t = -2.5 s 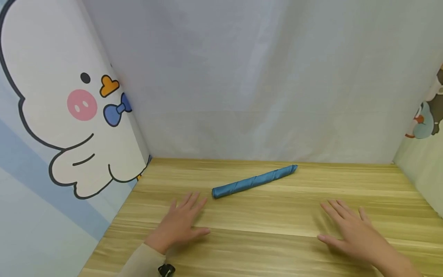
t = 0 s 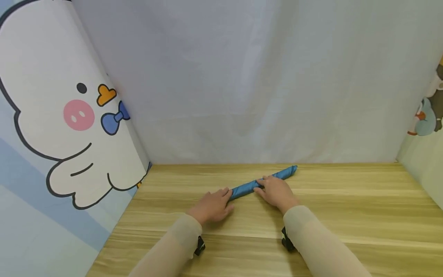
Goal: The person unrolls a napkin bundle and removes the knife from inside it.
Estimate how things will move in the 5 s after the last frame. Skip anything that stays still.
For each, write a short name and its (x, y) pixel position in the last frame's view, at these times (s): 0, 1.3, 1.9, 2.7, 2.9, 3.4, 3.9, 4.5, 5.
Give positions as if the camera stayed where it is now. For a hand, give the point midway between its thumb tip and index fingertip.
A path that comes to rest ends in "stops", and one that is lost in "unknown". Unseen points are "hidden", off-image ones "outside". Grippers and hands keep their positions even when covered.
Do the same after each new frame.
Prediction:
rolled blue cloth napkin: (256, 185) (260, 193) (262, 196) (261, 195) (262, 196) (264, 203) stops
left hand: (230, 194) (236, 208) (239, 214) (238, 213) (240, 216) (242, 222) stops
right hand: (251, 182) (252, 188) (254, 191) (254, 190) (255, 192) (256, 197) (257, 198) (261, 192) (261, 196)

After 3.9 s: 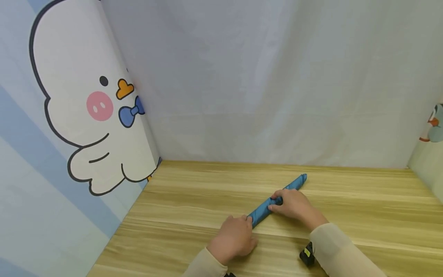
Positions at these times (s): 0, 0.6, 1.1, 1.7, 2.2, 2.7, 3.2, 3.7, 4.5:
left hand: (249, 223) (249, 221) (246, 223) (253, 230) (257, 234) (259, 237) (260, 237) (258, 230) (261, 233)

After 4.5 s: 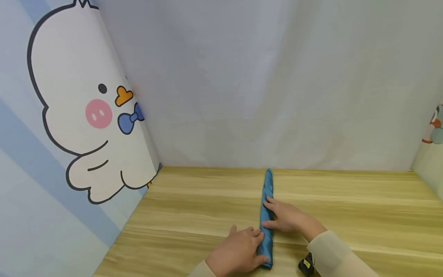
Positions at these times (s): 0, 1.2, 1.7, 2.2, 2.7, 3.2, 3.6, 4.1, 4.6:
rolled blue cloth napkin: (267, 215) (266, 216) (267, 217) (267, 217) (267, 221) stops
left hand: (262, 241) (255, 209) (262, 198) (266, 201) (264, 205) unknown
right hand: (258, 209) (264, 225) (259, 224) (257, 225) (258, 230) (261, 235) (262, 235) (267, 235) (268, 238)

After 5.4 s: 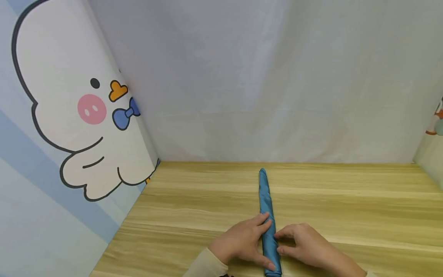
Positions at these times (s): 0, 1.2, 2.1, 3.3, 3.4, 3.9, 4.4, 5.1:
right hand: (268, 237) (268, 238) (269, 237) (271, 243) (272, 244) (272, 243) (272, 243) (278, 247)

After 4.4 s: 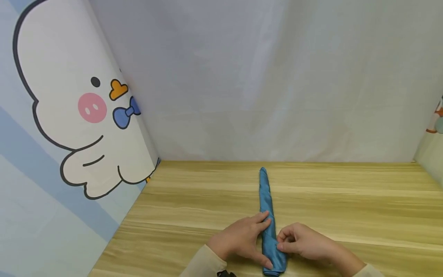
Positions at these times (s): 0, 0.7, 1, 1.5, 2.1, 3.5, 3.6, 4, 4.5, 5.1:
left hand: (267, 234) (268, 233) (267, 233) (268, 232) (260, 233) (251, 238) (250, 238) (243, 237) (236, 238) (251, 242)
right hand: (272, 242) (278, 246) (278, 246) (275, 242) (269, 236) (260, 223) (260, 224) unknown

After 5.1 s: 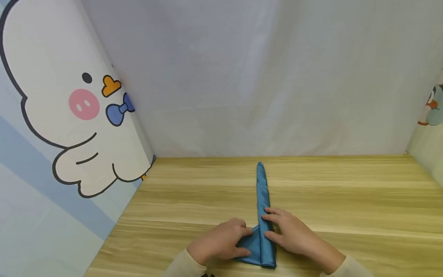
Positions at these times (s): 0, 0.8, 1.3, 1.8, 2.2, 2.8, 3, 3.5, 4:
rolled blue cloth napkin: (263, 221) (245, 221) (243, 221) (244, 222) (244, 222) (245, 222) (245, 223) (247, 222) (249, 223)
left hand: (249, 236) (232, 238) (228, 239) stops
right hand: (257, 219) (241, 219) (230, 222) (232, 227) stops

